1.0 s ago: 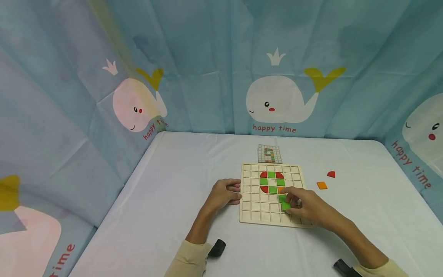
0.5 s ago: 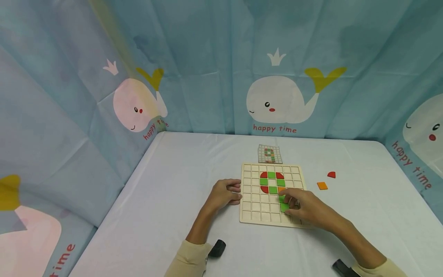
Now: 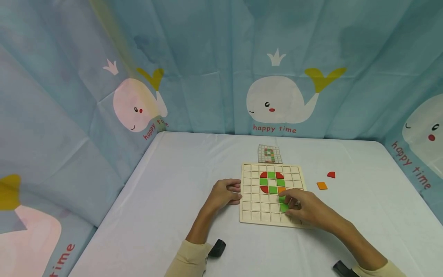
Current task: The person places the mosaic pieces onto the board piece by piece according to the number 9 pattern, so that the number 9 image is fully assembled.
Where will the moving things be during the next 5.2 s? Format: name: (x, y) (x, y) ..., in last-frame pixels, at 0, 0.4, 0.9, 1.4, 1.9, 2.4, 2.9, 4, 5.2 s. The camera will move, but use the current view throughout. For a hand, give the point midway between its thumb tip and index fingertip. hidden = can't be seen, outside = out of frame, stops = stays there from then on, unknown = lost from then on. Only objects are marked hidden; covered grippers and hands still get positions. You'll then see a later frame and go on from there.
red quarter-circle mosaic tile: hidden hidden hidden (341, 222) (341, 222) (341, 222) (335, 217) (334, 217) (319, 209)
right hand: (279, 208) (284, 206) (298, 203) (318, 203) (336, 210) (339, 214) (334, 213) (329, 217) (315, 207)

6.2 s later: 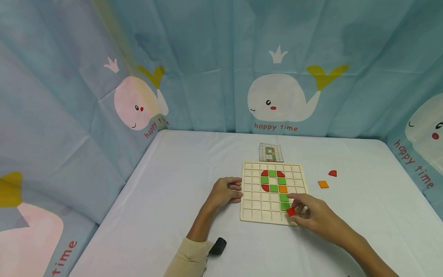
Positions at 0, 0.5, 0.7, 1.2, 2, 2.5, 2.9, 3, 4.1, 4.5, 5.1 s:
right hand: (285, 210) (281, 214) (280, 215) (280, 216) (283, 214) (279, 218) (280, 218) (282, 216) (313, 188) (319, 183) (320, 180)

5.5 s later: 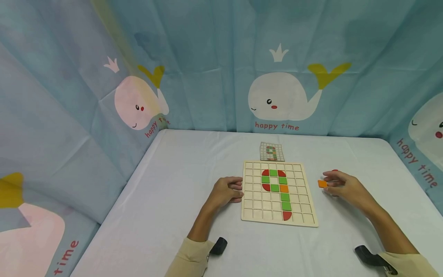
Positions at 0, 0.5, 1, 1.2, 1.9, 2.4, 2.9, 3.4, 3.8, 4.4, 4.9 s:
orange square mosaic tile: (323, 184) (321, 185) (321, 186) (321, 186) (320, 186) (319, 188) (310, 190) (296, 199) (288, 206) (281, 212) (279, 215)
right hand: (321, 183) (319, 185) (320, 186) (321, 185) (319, 183) (318, 184) (309, 185) (295, 194) (285, 202) (277, 209) (272, 211)

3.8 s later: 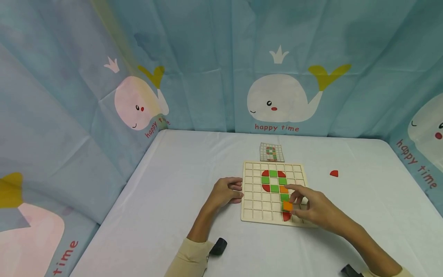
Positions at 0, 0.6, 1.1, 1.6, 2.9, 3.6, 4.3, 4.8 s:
orange square mosaic tile: (288, 206) (281, 212) (279, 216) stops
right hand: (285, 202) (277, 209) (272, 212) (271, 213) (316, 177) (339, 169) stops

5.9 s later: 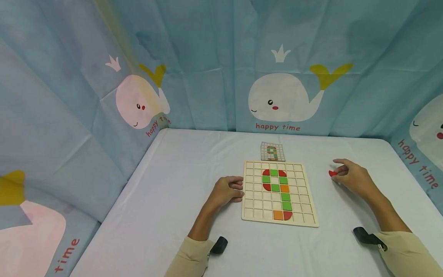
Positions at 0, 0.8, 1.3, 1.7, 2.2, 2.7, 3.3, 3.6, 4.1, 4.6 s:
red quarter-circle mosaic tile: (333, 174) (324, 177) (307, 182) (294, 189) (282, 199) (272, 206) (268, 213) stops
right hand: (332, 170) (323, 172) (306, 177) (291, 184) (278, 194) (268, 201) (262, 209) stops

